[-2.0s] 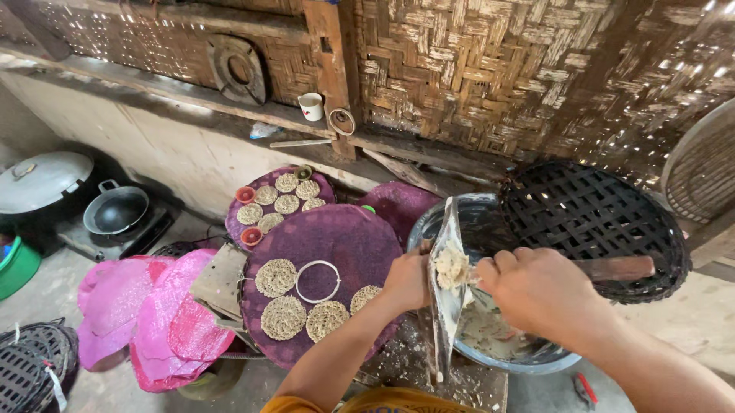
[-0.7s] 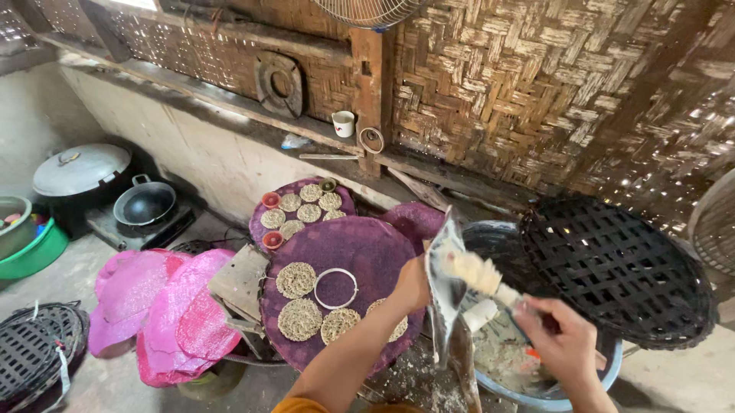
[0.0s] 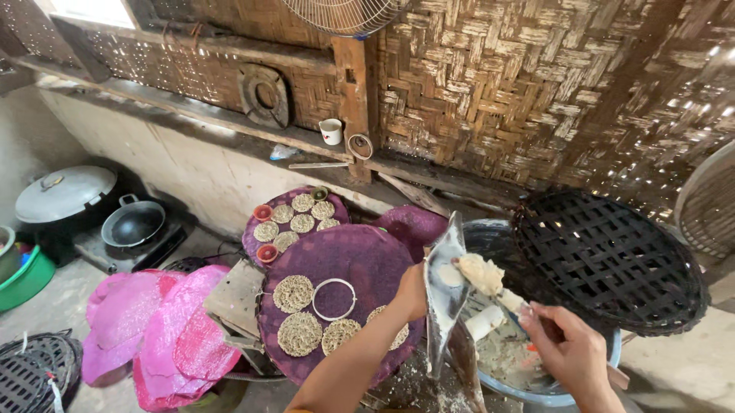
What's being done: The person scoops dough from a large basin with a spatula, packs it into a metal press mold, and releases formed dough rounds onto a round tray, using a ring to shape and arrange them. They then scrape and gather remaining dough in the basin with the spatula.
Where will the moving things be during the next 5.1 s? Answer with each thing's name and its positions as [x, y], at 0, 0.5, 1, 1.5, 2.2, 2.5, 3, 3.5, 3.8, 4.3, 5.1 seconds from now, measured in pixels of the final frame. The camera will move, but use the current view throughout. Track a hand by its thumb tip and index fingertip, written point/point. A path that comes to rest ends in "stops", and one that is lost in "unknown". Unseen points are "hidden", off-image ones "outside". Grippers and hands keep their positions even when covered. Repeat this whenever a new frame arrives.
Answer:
metal press mold with two handles: [446, 285] [455, 280] [299, 235] [304, 283] [343, 285] [339, 275] [327, 294] [363, 282] [356, 291] [357, 271] [351, 278]
wooden press plunger with white piston: [471, 333] [470, 332] [412, 291] [413, 278] [343, 251] [363, 252] [373, 247] [388, 256] [380, 266] [373, 254] [373, 273]
dough spatula with wooden handle: [516, 303] [556, 308] hidden hidden hidden hidden hidden hidden hidden hidden hidden
left hand: [451, 289]/[447, 271] [455, 284]/[452, 264] [336, 253]/[333, 214] [313, 304]/[324, 250] [346, 299]/[343, 274] [351, 290]/[347, 264] [271, 245]/[283, 156] [296, 198]/[313, 185] [272, 205]/[293, 197] [279, 187]/[294, 187] [282, 201]/[299, 205]
right hand: [530, 323]/[537, 310] [571, 324]/[576, 312] [484, 329]/[498, 322] [436, 298]/[412, 274] [354, 307]/[355, 245] [377, 302]/[379, 238] [435, 287]/[383, 315] [434, 280]/[414, 299] [427, 288]/[415, 305] [415, 280]/[412, 277] [409, 302]/[417, 287]

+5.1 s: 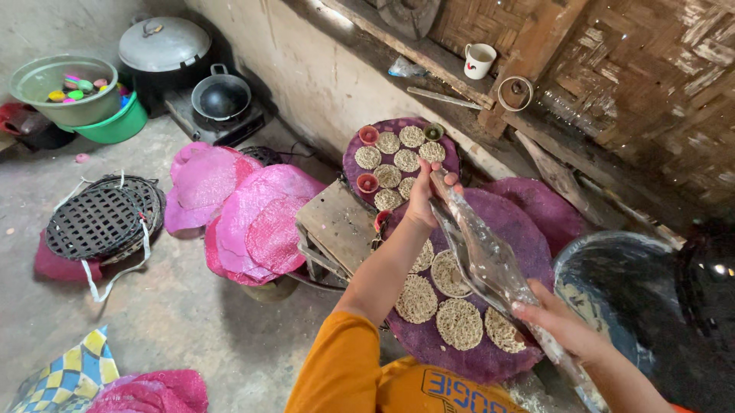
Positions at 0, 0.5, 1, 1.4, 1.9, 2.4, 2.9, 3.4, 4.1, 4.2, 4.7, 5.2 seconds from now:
metal press mold with two handles: [465, 258] [460, 232] [383, 280] [381, 285] [378, 290] [389, 291] [391, 292] [411, 304] [521, 309] [513, 313] [514, 312] [509, 296]
wooden press plunger with white piston: [494, 264] [488, 228] [358, 258] [354, 264] [348, 264] [359, 269] [360, 271] [382, 280] [563, 311] [552, 313] [544, 307] [533, 288]
white shaping ring: [454, 273] [454, 273] [447, 276] [449, 273] [496, 261] [500, 280] [513, 311] stops
large round purple tray: [463, 279] [463, 279] [463, 279] [463, 279] [463, 279] [463, 279] [462, 285] [470, 288] [479, 295] stops
left hand: [420, 148]/[440, 160] [469, 242]/[456, 225] [378, 222]/[359, 202] [370, 225]/[348, 204] [372, 232]/[349, 210] [379, 236]/[355, 213] [388, 242]/[363, 218] [415, 260]/[393, 231] [487, 224]/[528, 208] [475, 180]/[529, 184] [467, 194]/[504, 193] [466, 176]/[502, 176]
right hand: [521, 307]/[523, 286] [510, 272]/[493, 249] [469, 270]/[477, 272] [466, 270]/[473, 274] [509, 264]/[515, 265] [506, 277]/[514, 280] [528, 277]/[523, 277] [514, 350]/[506, 351] [597, 365]/[541, 358] [595, 353]/[542, 356] [580, 340]/[560, 375] [566, 327]/[557, 356]

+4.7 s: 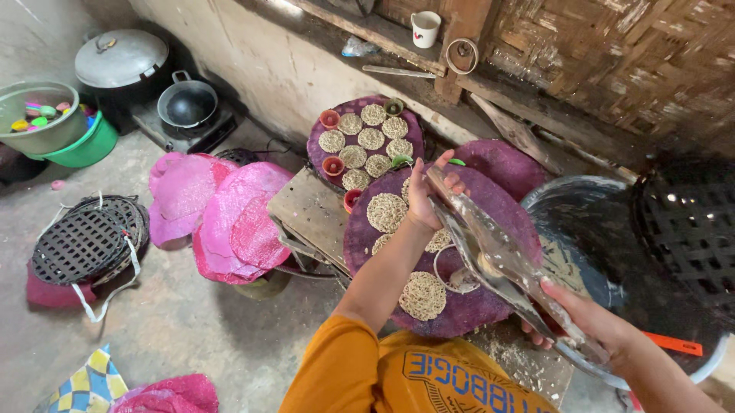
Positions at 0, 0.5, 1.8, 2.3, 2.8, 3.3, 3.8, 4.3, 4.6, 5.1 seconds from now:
metal press mold with two handles: [477, 262] [471, 248] [487, 248] [397, 255] [390, 267] [394, 271] [394, 270] [398, 276] stops
wooden press plunger with white piston: [503, 252] [492, 236] [511, 242] [371, 241] [358, 249] [363, 256] stops
white shaping ring: [457, 270] [457, 270] [457, 270] [454, 273] [457, 272] [457, 272] [471, 259] [508, 261] [504, 266] [438, 315]
left hand: [418, 154]/[453, 148] [414, 136]/[448, 131] [455, 205]/[474, 190] [400, 232]/[388, 210] [381, 224]/[369, 202] [383, 232]/[374, 207] [383, 233]/[375, 207] [389, 246]/[384, 218] [387, 254]/[384, 224] [381, 253]/[380, 222]
right hand: [542, 279]/[527, 315] [527, 268]/[524, 298] [542, 280]/[526, 307] [480, 270]/[487, 272] [482, 269]/[489, 270] [478, 269]/[487, 270] [494, 262]/[501, 265] [530, 264]/[537, 265] [524, 273]/[530, 274] [509, 232]/[505, 231]

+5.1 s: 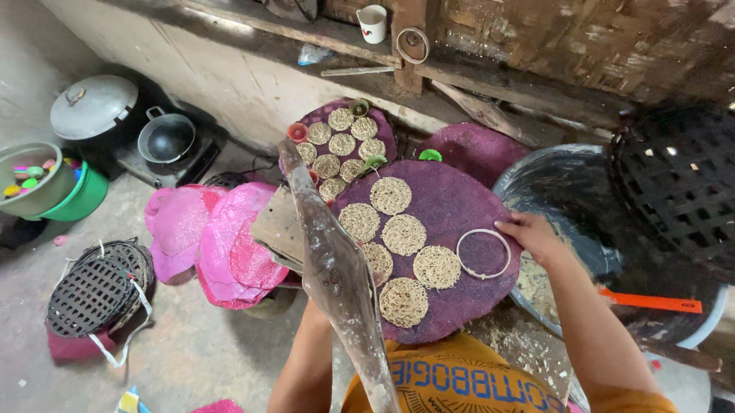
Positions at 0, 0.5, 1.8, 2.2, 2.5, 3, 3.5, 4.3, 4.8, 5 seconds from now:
metal press mold with two handles: [372, 287] [373, 291] [457, 264] [492, 268] [493, 270] [387, 264] [382, 254] [382, 258] [412, 295] [417, 296]
wooden press plunger with white piston: [336, 271] [337, 277] [675, 316] [730, 283] [648, 277] [476, 311] [463, 297] [470, 301] stops
dough spatula with wooden handle: [642, 342] [642, 342] [642, 342] [642, 342] [642, 342] [642, 342] [642, 342] [642, 342] [618, 335] [635, 334]
large round purple tray: [423, 250] [420, 244] [411, 260] stops
left hand: [352, 267]/[349, 234] [359, 278]/[357, 243] [465, 283]/[474, 247] [495, 278]/[510, 225] [506, 286]/[515, 234] [420, 287]/[415, 272] [417, 279]/[412, 266] [414, 270]/[421, 244] [407, 257]/[442, 268] [403, 252]/[448, 265]
right hand: [488, 216]/[486, 215] [489, 275]/[481, 270] [702, 269]/[729, 258] outside [727, 325]/outside [545, 334]/[556, 309] [500, 354]/[504, 321] [555, 346]/[565, 275] [593, 324]/[599, 326] [613, 324]/[616, 320]

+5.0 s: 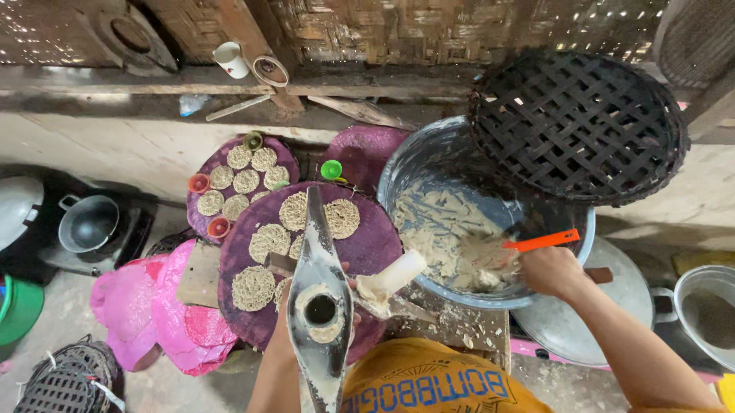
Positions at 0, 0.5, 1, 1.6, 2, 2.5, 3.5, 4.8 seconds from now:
metal press mold with two handles: [320, 309] [331, 307] [337, 312] [342, 309] [346, 279] [407, 247] [399, 229] [381, 214]
wooden press plunger with white piston: [377, 293] [385, 287] [389, 292] [390, 289] [388, 283] [434, 270] [426, 261] [423, 251]
dough spatula with wooden handle: [540, 271] [473, 250] [470, 266] [454, 255] [504, 224] [480, 239] [473, 221] [457, 253]
left hand: [294, 271]/[346, 267] [309, 278]/[347, 267] [315, 286]/[351, 275] [339, 290]/[358, 279] [375, 295]/[358, 262] [413, 256]/[403, 217] [404, 241]/[399, 214] [393, 223]/[380, 195]
right hand: [526, 267]/[530, 263] [449, 250]/[452, 246] [456, 271]/[461, 270] [445, 257]/[445, 254] [523, 233]/[508, 232] [500, 243]/[487, 234] [497, 235]/[504, 211] [462, 250]/[469, 240]

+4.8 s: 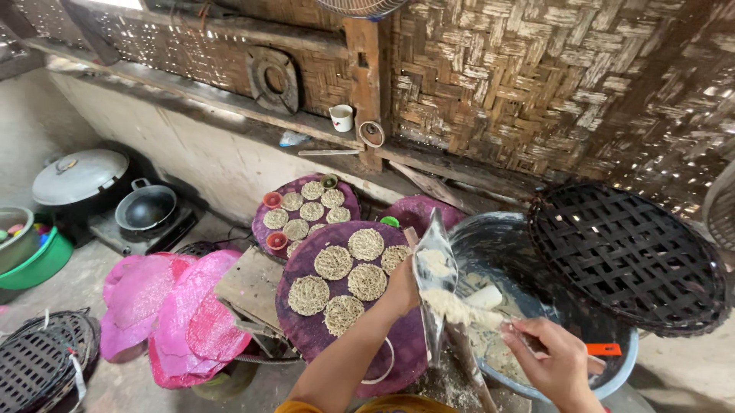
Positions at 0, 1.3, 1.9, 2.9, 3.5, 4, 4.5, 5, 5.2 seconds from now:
metal press mold with two handles: [434, 273] [336, 236] [363, 234] [312, 240] [369, 283] [378, 314] [381, 327] [394, 352] [402, 338]
wooden press plunger with white piston: [464, 319] [389, 316] [399, 328] [387, 289] [448, 309] [409, 284] [395, 303] [436, 320] [436, 309]
dough spatula with wooden handle: [503, 325] [514, 288] [492, 277] [537, 333] hidden hidden hidden hidden hidden
left hand: [444, 284]/[438, 257] [345, 268]/[356, 256] [358, 270]/[375, 259] [327, 260]/[338, 243] [369, 307]/[385, 276] [388, 334]/[383, 297] [394, 346]/[389, 312] [313, 283]/[346, 221] [300, 242]/[350, 218]
right hand: [508, 324]/[516, 316] [531, 307]/[529, 289] [511, 284]/[510, 269] [552, 340]/[553, 334] [491, 327]/[433, 339] [445, 351]/[440, 288] [427, 373]/[425, 300] [504, 349]/[465, 361] [491, 335]/[459, 362]

